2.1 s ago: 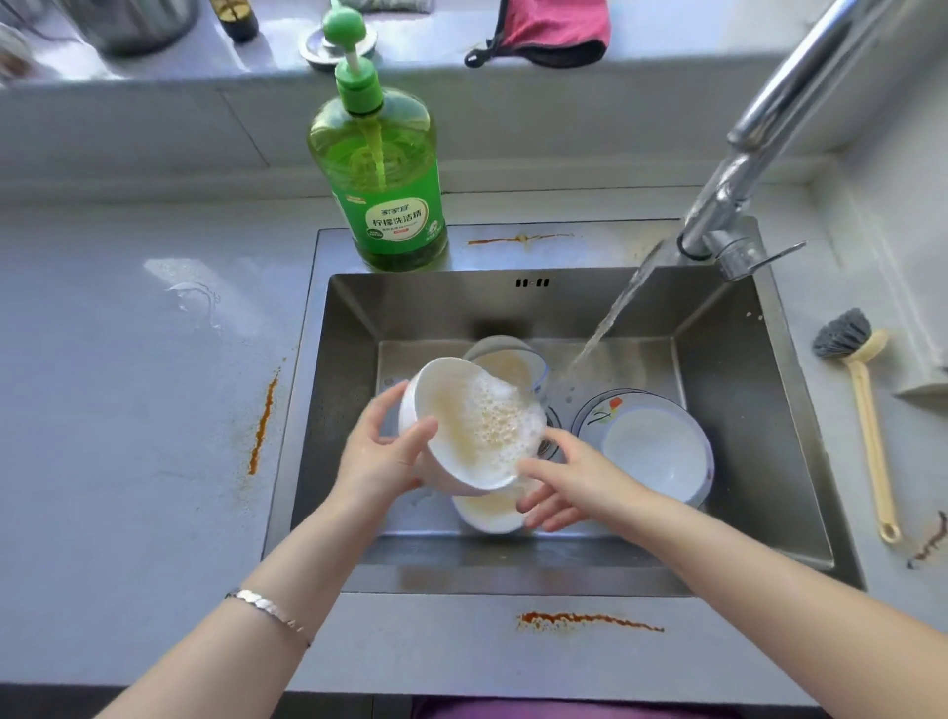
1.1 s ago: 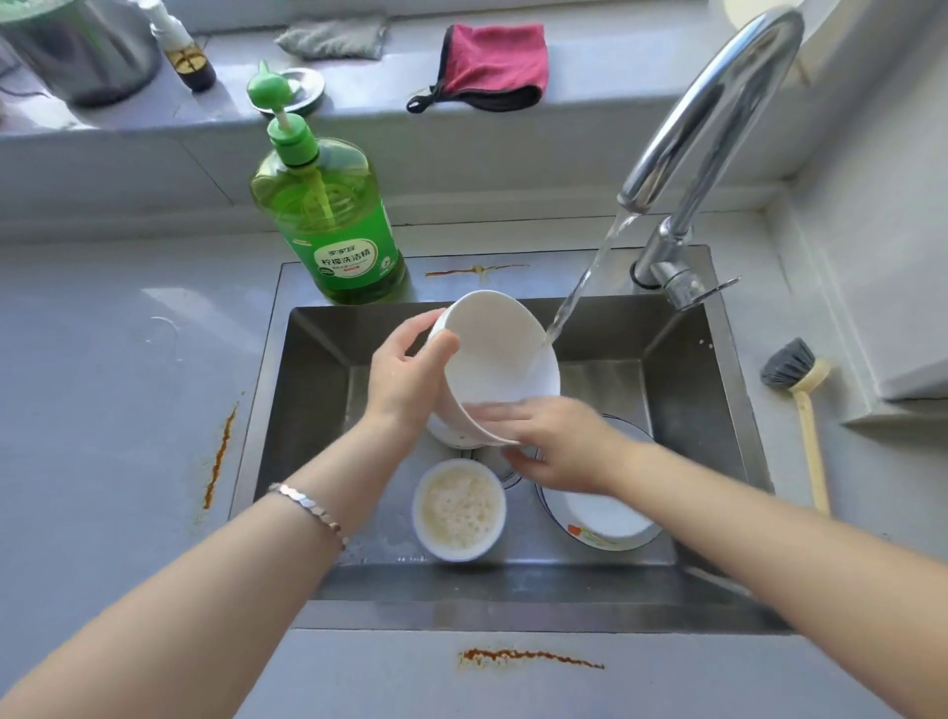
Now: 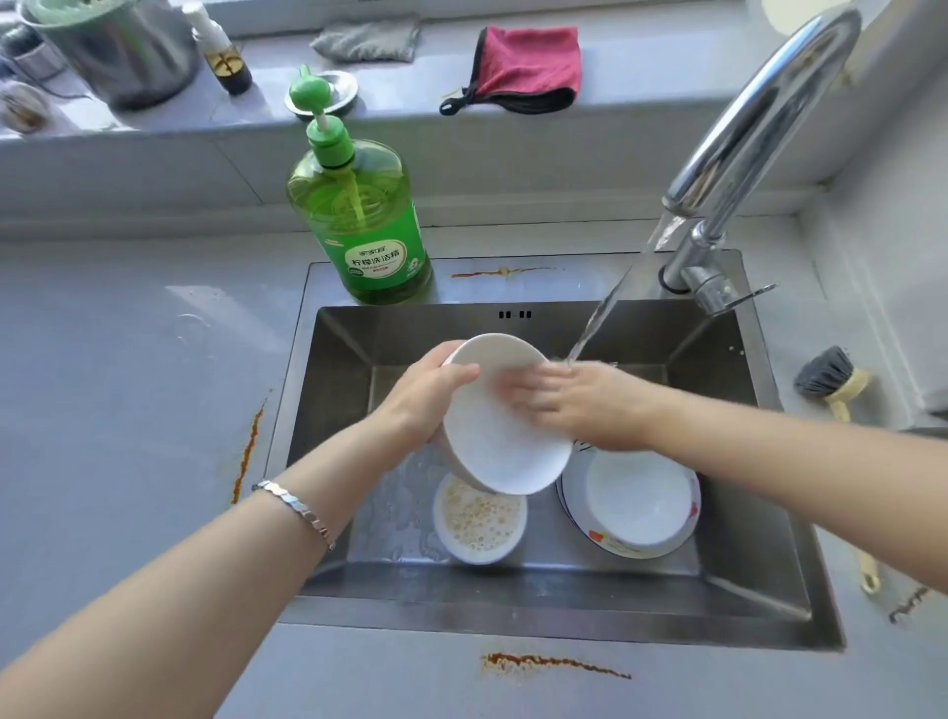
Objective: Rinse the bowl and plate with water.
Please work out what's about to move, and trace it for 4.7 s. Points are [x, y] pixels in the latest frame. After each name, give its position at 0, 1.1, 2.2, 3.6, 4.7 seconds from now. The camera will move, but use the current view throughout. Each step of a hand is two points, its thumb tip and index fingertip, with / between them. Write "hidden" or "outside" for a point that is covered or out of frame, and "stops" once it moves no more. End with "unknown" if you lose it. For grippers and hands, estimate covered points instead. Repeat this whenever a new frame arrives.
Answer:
white bowl with gold line pattern: [504, 415] [563, 348] [596, 371] [595, 315] [637, 473]
left hand: [480, 365]/[492, 351] [567, 383]/[539, 319] [608, 280]/[621, 293] [523, 313]/[577, 329] [456, 515]/[460, 514]
right hand: [555, 406]/[528, 410] [603, 325]/[577, 331] [620, 331]/[617, 354] [653, 299]/[627, 284] [625, 512]/[631, 515]

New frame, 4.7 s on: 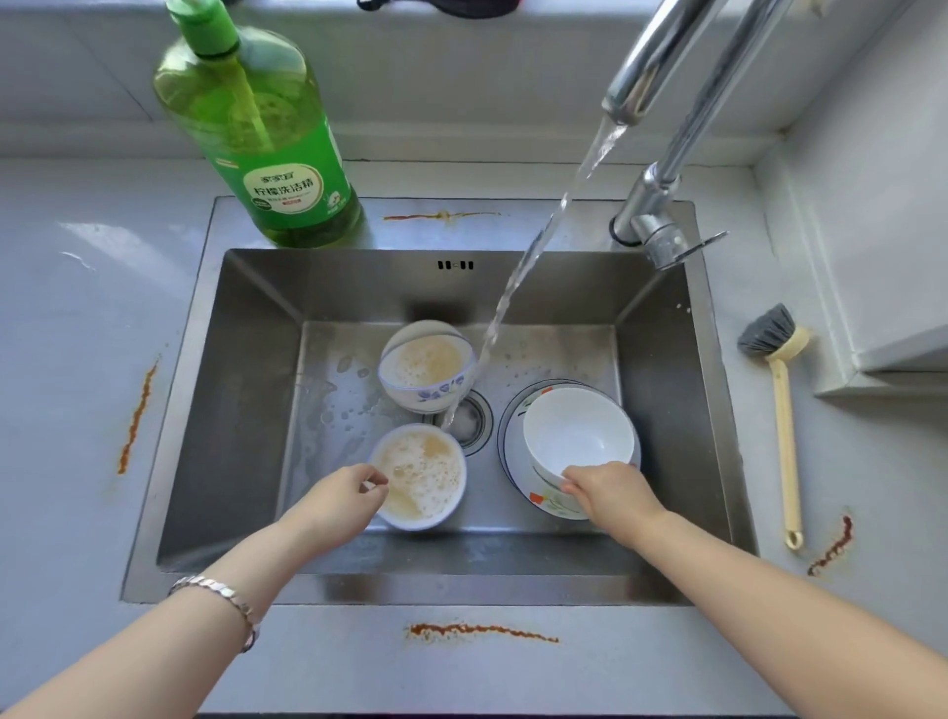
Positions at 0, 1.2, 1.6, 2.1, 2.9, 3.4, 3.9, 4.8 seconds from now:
white bowl with gold line pattern: [578, 436] [573, 455] stops
white bowl with blue floral rim: [418, 476] [344, 450] [284, 442] [190, 415] [447, 333] [430, 318] [414, 392] [512, 343]
left hand: [381, 483]/[388, 482] [314, 463]/[307, 437] [266, 429]/[257, 392] [230, 427]/[200, 344] [408, 283]/[424, 270] [408, 345]/[364, 280] [356, 341]/[400, 307] [499, 354]/[470, 293]
right hand: [562, 475]/[569, 478] [413, 480]/[406, 449] [389, 467]/[394, 442] [463, 462]/[460, 433] [440, 434]/[391, 372] [416, 415]/[382, 386] [442, 334]/[419, 337] [548, 319]/[517, 320]

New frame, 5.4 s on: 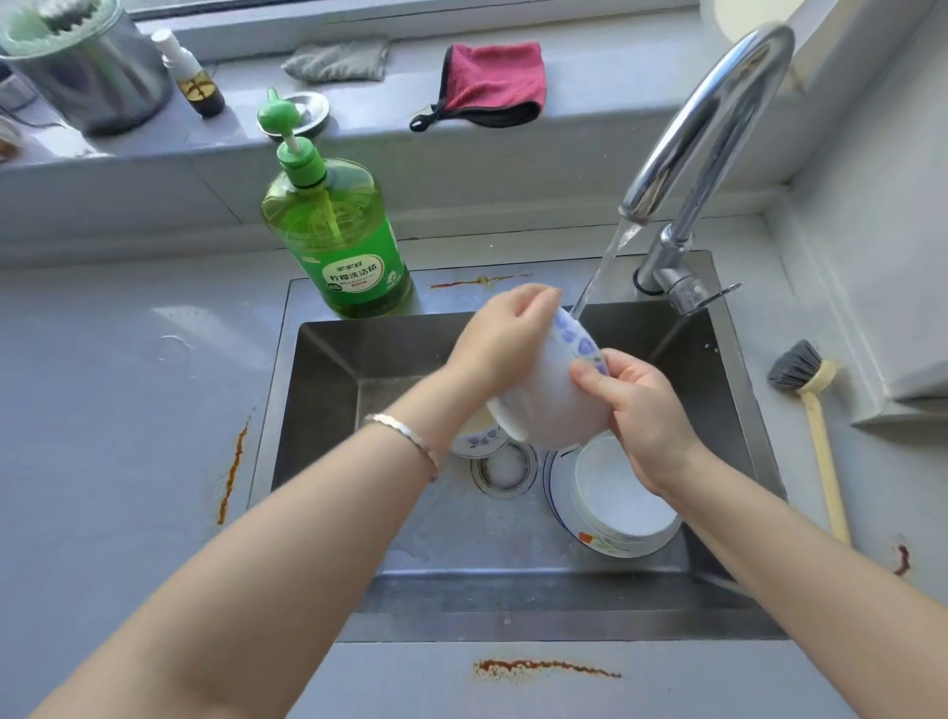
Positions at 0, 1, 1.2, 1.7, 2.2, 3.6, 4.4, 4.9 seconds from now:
white bowl with blue floral rim: [551, 383] [571, 495] [612, 486] [633, 486] stops
white bowl with blue floral rim: [478, 436] [478, 436] [478, 436] [478, 436] [465, 410] [562, 387] [563, 339] [538, 353]
left hand: [548, 293]/[557, 294] [467, 440]/[473, 451] [475, 480]/[478, 484] [454, 503]/[461, 506] [387, 492]/[396, 492] [570, 401]/[530, 341] [532, 264]/[546, 292] [501, 360]/[493, 339]
right hand: [568, 360]/[565, 374] [581, 464]/[574, 476] [612, 494]/[644, 509] [620, 523]/[640, 533] [471, 447]/[457, 421] [590, 373]/[578, 363] [593, 336]/[577, 318] [504, 428]/[483, 403]

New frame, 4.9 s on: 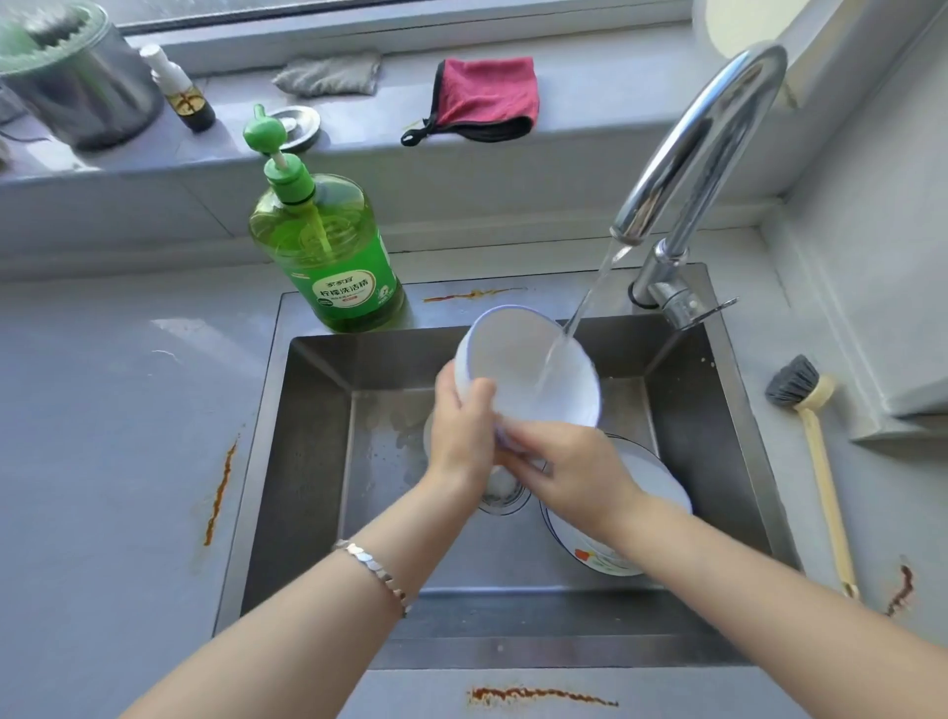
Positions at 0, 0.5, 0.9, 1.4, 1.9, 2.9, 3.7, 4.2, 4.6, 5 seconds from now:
white bowl with blue floral rim: [529, 377] [499, 425] [498, 405] [448, 422] [358, 476] [360, 537] [376, 547] stops
white bowl with blue floral rim: [432, 437] [432, 437] [432, 437] [432, 437] [432, 437] [432, 437] [374, 449] [322, 476] [330, 463] [481, 434]
left hand: [492, 381]/[485, 359] [461, 387]/[475, 388] [451, 402]/[440, 356] [434, 396]/[440, 328] [357, 453]/[342, 389] [328, 516]/[337, 508] [373, 505]/[360, 480] [374, 446]/[336, 404] [379, 433]/[345, 369] [448, 393]/[444, 353]
right hand: [496, 451]/[474, 425] [544, 460]/[523, 473] [496, 487]/[449, 463] [567, 488]/[524, 447] [516, 502]/[507, 471] [411, 532]/[420, 508] [455, 493]/[477, 473] [427, 496]/[444, 479] [499, 510]/[486, 481] [531, 489]/[470, 462]

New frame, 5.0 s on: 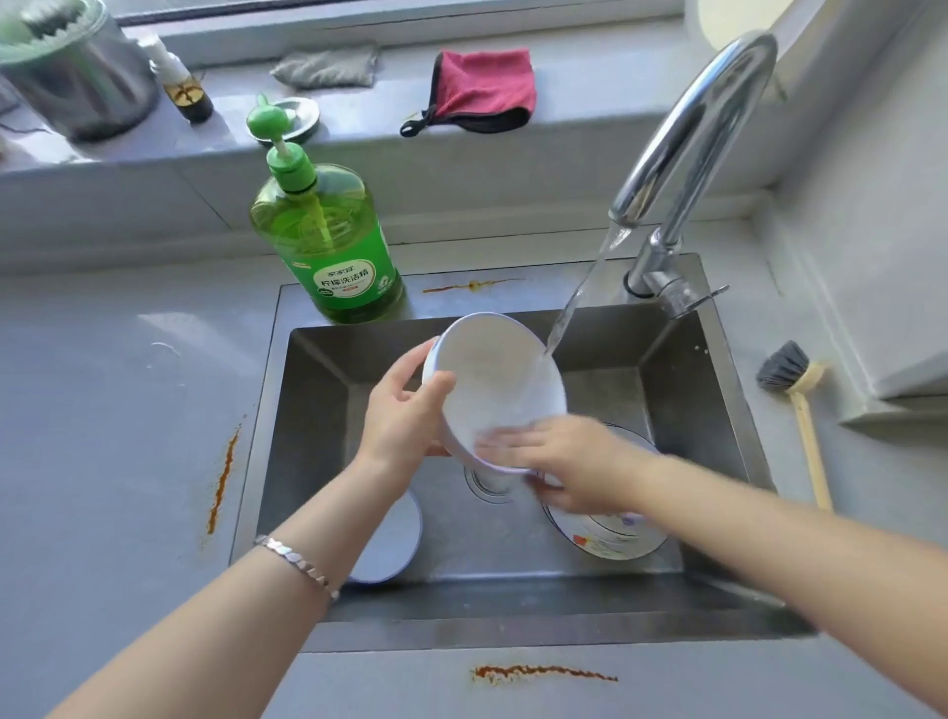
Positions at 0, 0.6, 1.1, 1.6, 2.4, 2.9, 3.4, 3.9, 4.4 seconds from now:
white bowl with blue floral rim: [495, 391] [498, 392] [499, 425] [449, 426] [525, 416] [557, 378] [560, 366] [538, 366] [534, 398]
left hand: [451, 377]/[446, 339] [468, 361]/[458, 345] [452, 409]/[473, 364] [429, 387]/[445, 360] [464, 384]/[479, 378] [531, 344]/[492, 316] [517, 294]/[538, 311] [500, 328]/[512, 349] [473, 377]/[515, 396]
right hand: [532, 470]/[472, 445] [557, 437]/[546, 452] [593, 458]/[546, 457] [511, 496]/[482, 479] [545, 387]/[534, 386] [568, 351]/[553, 349] [584, 342]/[562, 326] [538, 365]/[534, 366] [614, 396]/[597, 385]

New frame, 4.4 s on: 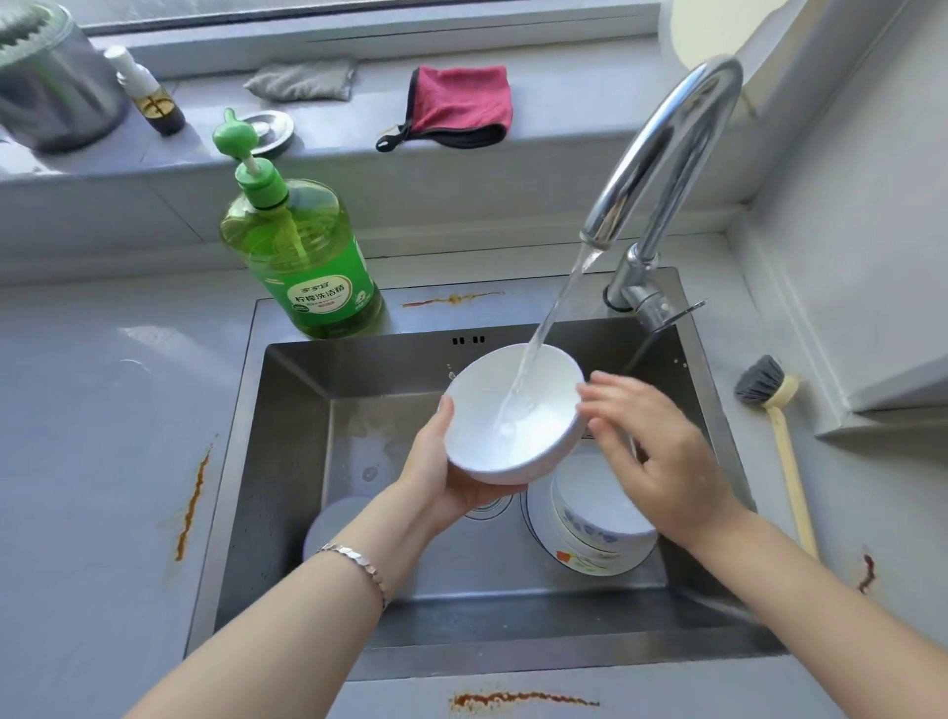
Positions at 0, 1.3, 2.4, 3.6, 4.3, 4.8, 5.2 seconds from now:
white bowl with blue floral rim: [335, 531] [335, 531] [356, 549] [230, 406] [344, 556] [322, 582] [309, 598]
white bowl with blue floral rim: [514, 414] [380, 447] [447, 511] [517, 351] [467, 492] [427, 534] [417, 554]
left hand: [450, 394]/[493, 413] [374, 431]/[354, 364] [330, 530]/[333, 511] [98, 422]/[104, 343] [278, 580]/[292, 552] [333, 575]/[323, 510] [376, 590]/[325, 510]
right hand: [589, 416]/[574, 403] [570, 472]/[561, 428] [494, 503]/[478, 469] [633, 354]/[622, 262] [549, 514]/[503, 450] [509, 537]/[458, 484] [499, 537]/[448, 490]

